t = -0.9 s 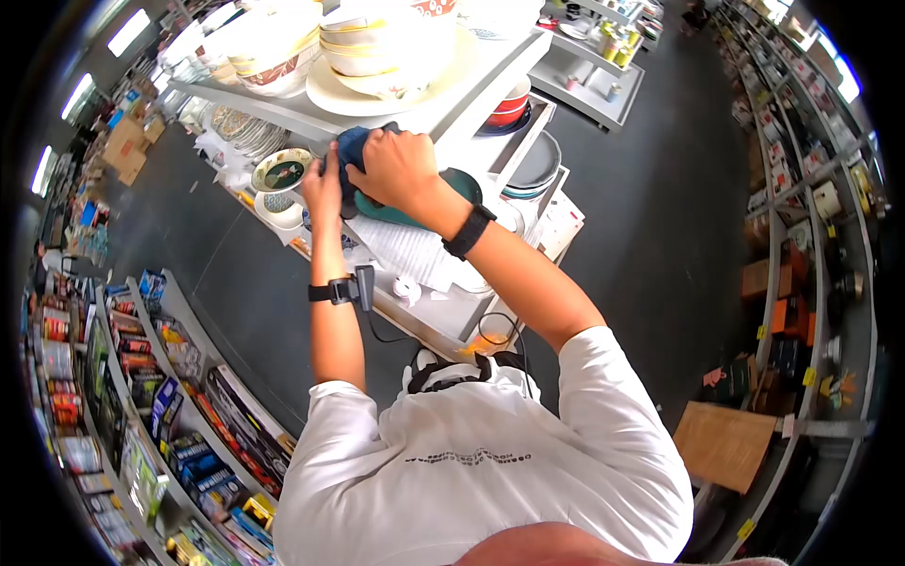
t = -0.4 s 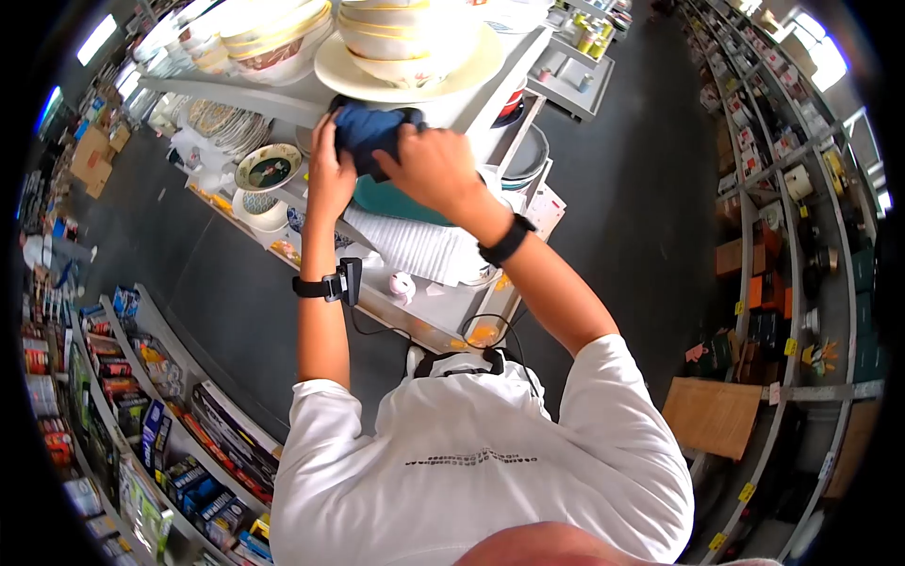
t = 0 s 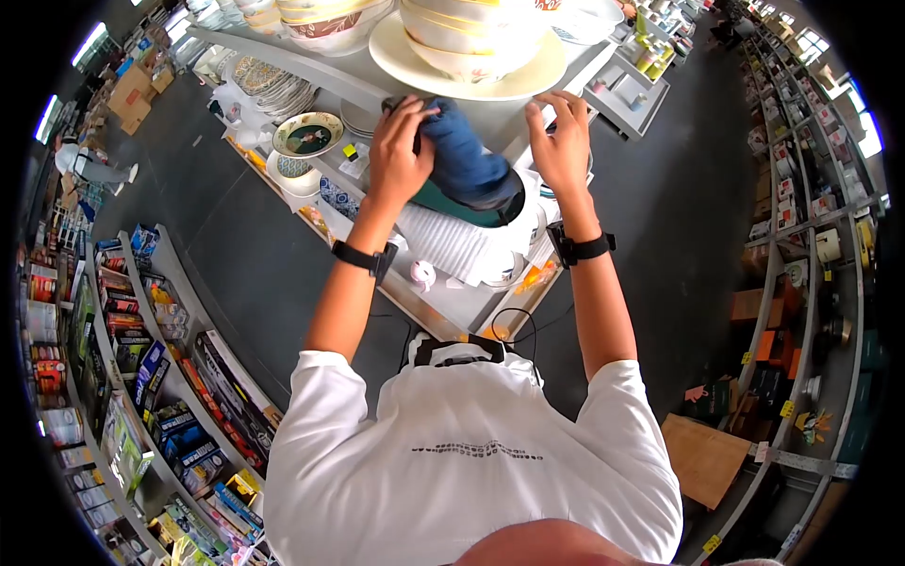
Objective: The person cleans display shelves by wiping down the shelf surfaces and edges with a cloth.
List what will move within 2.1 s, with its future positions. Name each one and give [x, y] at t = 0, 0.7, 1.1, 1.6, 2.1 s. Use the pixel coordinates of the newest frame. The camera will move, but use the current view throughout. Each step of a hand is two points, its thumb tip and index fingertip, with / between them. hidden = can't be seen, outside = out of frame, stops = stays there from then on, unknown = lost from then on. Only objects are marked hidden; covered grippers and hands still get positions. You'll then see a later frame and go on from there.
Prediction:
dark blue cloth: [460, 153] [345, 98] [411, 135] [475, 176] [387, 120]
left hand: [418, 125]/[426, 105] [346, 70]/[342, 60] [425, 110]/[410, 92] [461, 150]/[465, 123] [405, 103]/[389, 81]

